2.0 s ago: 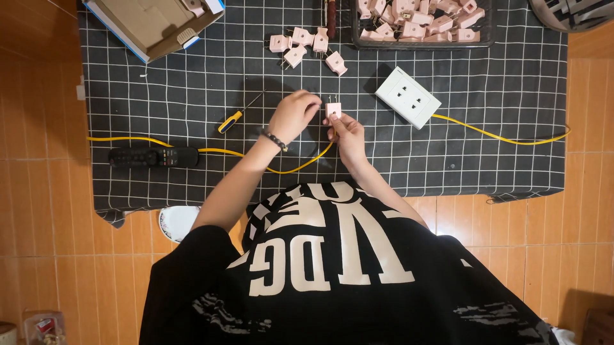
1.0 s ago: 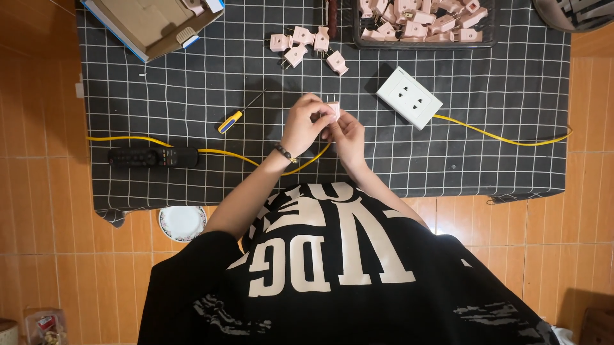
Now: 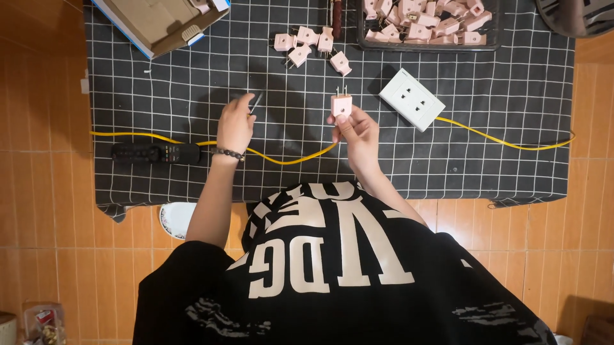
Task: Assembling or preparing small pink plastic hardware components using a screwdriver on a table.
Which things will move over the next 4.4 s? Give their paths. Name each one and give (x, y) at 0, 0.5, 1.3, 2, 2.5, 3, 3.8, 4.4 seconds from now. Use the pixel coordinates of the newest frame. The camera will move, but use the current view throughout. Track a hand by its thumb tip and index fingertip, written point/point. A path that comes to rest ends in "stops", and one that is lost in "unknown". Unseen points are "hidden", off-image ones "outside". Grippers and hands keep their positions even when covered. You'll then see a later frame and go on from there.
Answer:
yellow and blue screwdriver: (246, 114) (256, 114) (295, 139) (304, 135) (309, 131) (311, 131) (307, 127) (305, 124)
left hand: (251, 117)/(250, 94) (250, 101)/(247, 88) (298, 143)/(295, 134) (312, 138)/(304, 133) (312, 138)/(313, 131) (315, 139)/(322, 129) (313, 132)/(316, 114) (316, 129)/(314, 112)

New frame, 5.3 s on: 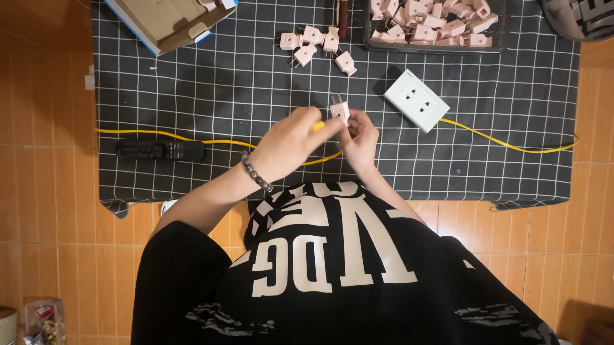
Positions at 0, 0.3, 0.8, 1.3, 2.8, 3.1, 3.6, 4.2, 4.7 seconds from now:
pink plug with yellow cord: (341, 112) (340, 114) (344, 112) (344, 111) (355, 107) (356, 105) (346, 129) (330, 122) (327, 115)
yellow and blue screwdriver: (319, 126) (320, 129) (323, 123) (318, 119) (262, 100) stops
white power socket with yellow cord: (416, 101) (416, 101) (416, 101) (416, 101) (416, 101) (416, 101) (416, 101) (413, 97) (341, 114)
left hand: (325, 135)/(335, 117) (324, 134)/(335, 124) (333, 121)/(327, 108) (326, 123)/(330, 91) (258, 103)/(260, 90) (338, 145)/(343, 135) (353, 135)/(351, 111) (334, 127)/(335, 111) (333, 121)/(333, 109)
right hand: (336, 121)/(340, 112) (337, 121)/(341, 113) (340, 119)/(344, 110) (341, 120)/(343, 110) (350, 105)/(349, 105) (349, 103)/(353, 103) (352, 131)/(343, 133) (393, 115)/(427, 81) (333, 137)/(334, 97)

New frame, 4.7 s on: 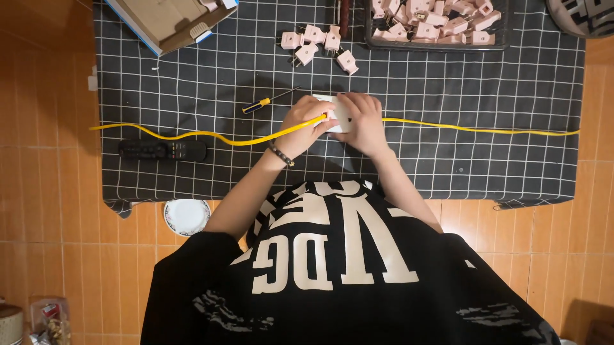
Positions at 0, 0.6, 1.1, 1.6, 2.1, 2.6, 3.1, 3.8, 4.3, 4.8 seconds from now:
left hand: (336, 121)/(336, 108) (332, 120)/(327, 105) (330, 125)/(330, 99) (329, 127)/(329, 102) (329, 125)/(322, 93) stops
right hand: (335, 136)/(337, 96) (319, 137)/(328, 99) (324, 134)/(329, 103) stops

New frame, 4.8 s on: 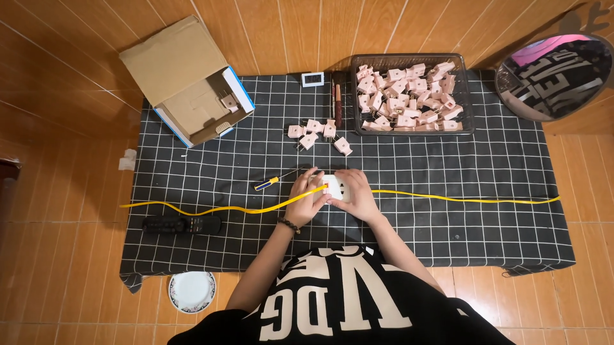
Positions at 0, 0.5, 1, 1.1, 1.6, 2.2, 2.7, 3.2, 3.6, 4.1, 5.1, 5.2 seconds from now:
right hand: (325, 203)/(334, 175) (326, 203)/(341, 165) (326, 204)/(335, 171) (326, 204)/(338, 167) (326, 202)/(341, 164) (326, 203)/(334, 175) (327, 203)/(338, 168) stops

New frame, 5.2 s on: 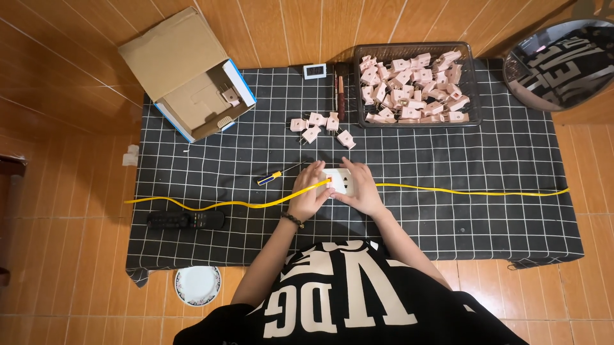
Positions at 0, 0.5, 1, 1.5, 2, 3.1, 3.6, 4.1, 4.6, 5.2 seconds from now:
pink plug with yellow cord: (329, 179) (329, 179) (328, 183) (339, 182) (346, 172) stops
white power socket with yellow cord: (342, 182) (341, 182) (351, 184) (429, 163) stops
left hand: (333, 189)/(324, 161) (333, 189)/(327, 165) (332, 188)/(331, 177) (337, 192)/(336, 180) (339, 202)/(339, 180) (226, 212)/(193, 208) (226, 211)/(197, 207) (227, 211)/(195, 209) (228, 211)/(194, 209) (218, 216)/(189, 213)
right hand: (330, 197)/(342, 161) (330, 198)/(341, 160) (344, 203)/(356, 163) (413, 172)/(446, 149) (351, 171)/(339, 173) (345, 171)/(335, 166) stops

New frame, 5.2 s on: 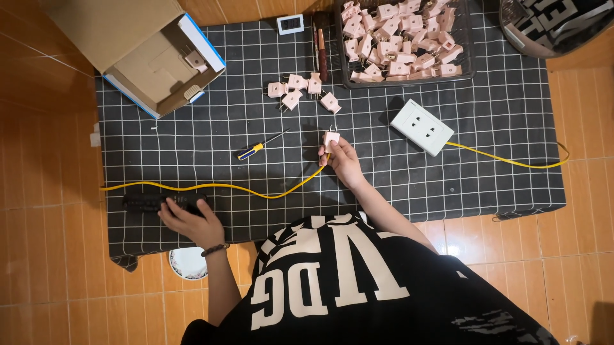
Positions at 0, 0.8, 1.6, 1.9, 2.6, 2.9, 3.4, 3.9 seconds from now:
yellow and blue screwdriver: (258, 147) (258, 147) (258, 147) (258, 147) (258, 147) (261, 147) (295, 159) (303, 157)
left hand: (200, 199)/(167, 198) (192, 202)/(165, 199) (194, 200)/(164, 198) (196, 198)/(166, 197) (255, 164)/(246, 150) (258, 150)/(260, 138) (298, 164)/(296, 155) (306, 160)/(303, 154)

